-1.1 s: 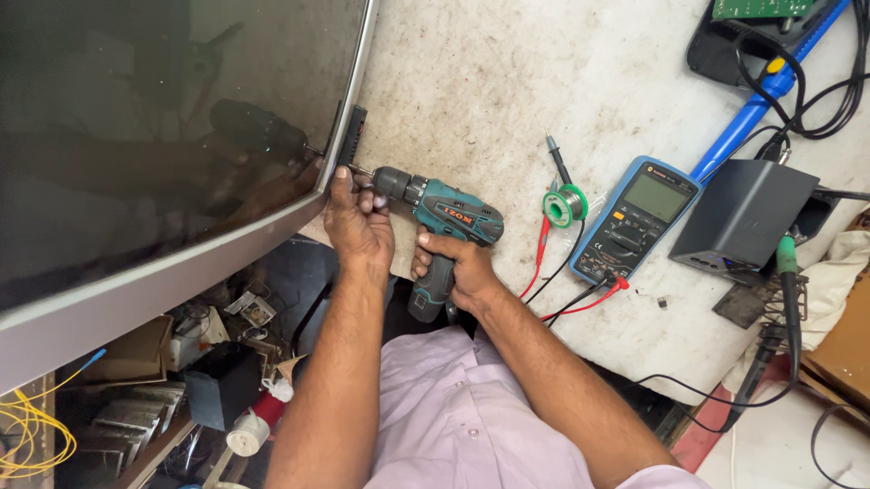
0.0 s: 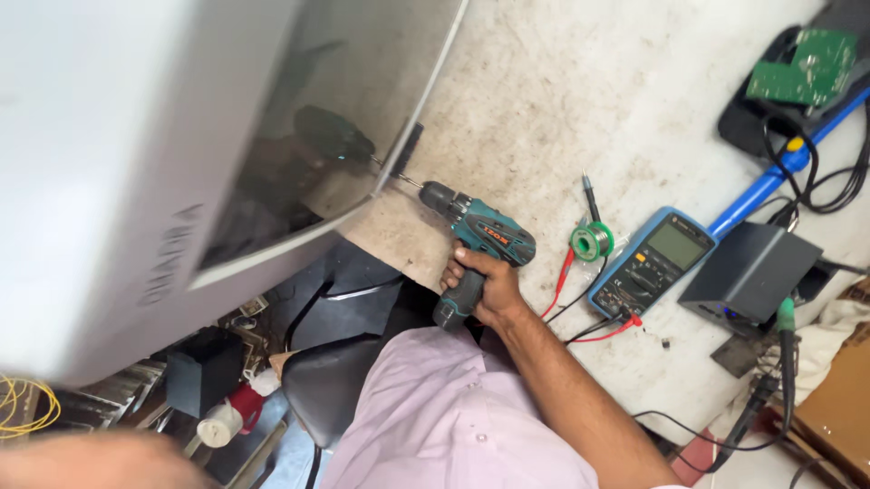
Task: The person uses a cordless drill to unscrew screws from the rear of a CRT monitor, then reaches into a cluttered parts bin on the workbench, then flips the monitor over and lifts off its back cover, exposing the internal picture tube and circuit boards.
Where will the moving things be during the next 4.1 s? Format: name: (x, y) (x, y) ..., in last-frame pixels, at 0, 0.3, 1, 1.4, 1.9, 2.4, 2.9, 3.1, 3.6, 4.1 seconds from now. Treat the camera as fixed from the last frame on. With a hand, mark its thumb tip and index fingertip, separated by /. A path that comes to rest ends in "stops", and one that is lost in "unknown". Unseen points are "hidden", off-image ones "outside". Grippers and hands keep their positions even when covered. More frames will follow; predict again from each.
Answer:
teal and black cordless drill: (487, 234) (486, 231) (485, 223) (483, 222) (483, 224) (484, 224) (514, 225) (548, 267) outside outside
silver CRT monitor: (190, 149) (190, 149) (190, 149) (190, 149) (190, 149) (190, 149) (190, 149) (190, 149) (190, 149) outside
left hand: (248, 348)/(206, 322) (238, 249)/(60, 98) (200, 243)/(95, 151) (203, 244)/(98, 147) (205, 245)/(91, 145) (201, 242)/(93, 148) (204, 220)/(71, 116) (218, 329)/(73, 225) outside/(153, 448) outside
right hand: (460, 252)/(458, 253) (459, 249)/(458, 249) (462, 241)/(461, 244) (461, 244)/(460, 247) (459, 242)/(456, 245) (458, 243)/(452, 242) (494, 242)/(483, 235) (517, 290)/(506, 263) outside (437, 164)/(433, 164)

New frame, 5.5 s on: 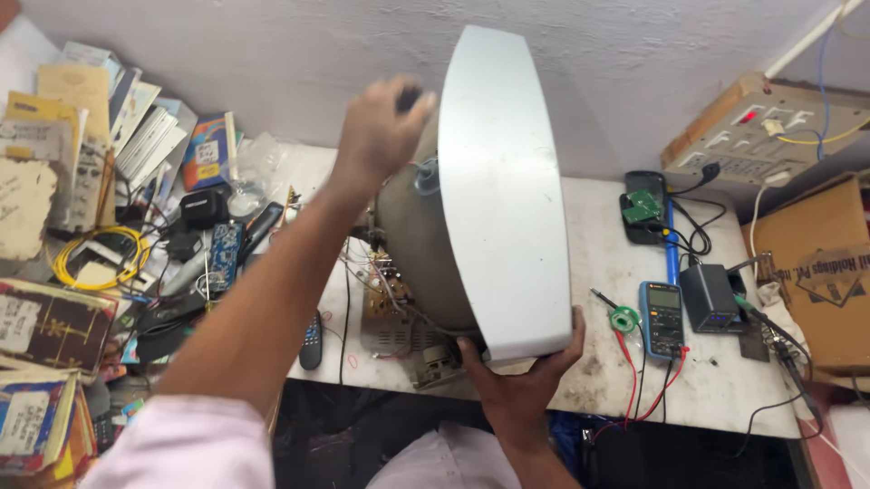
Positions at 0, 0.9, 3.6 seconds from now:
silver CRT monitor: (476, 217) (478, 216) (516, 167)
left hand: (433, 92)/(422, 95) (406, 15)/(392, 45) (312, 229)/(308, 210)
right hand: (465, 346)/(572, 311) (462, 353)/(583, 340) (680, 263)/(685, 248)

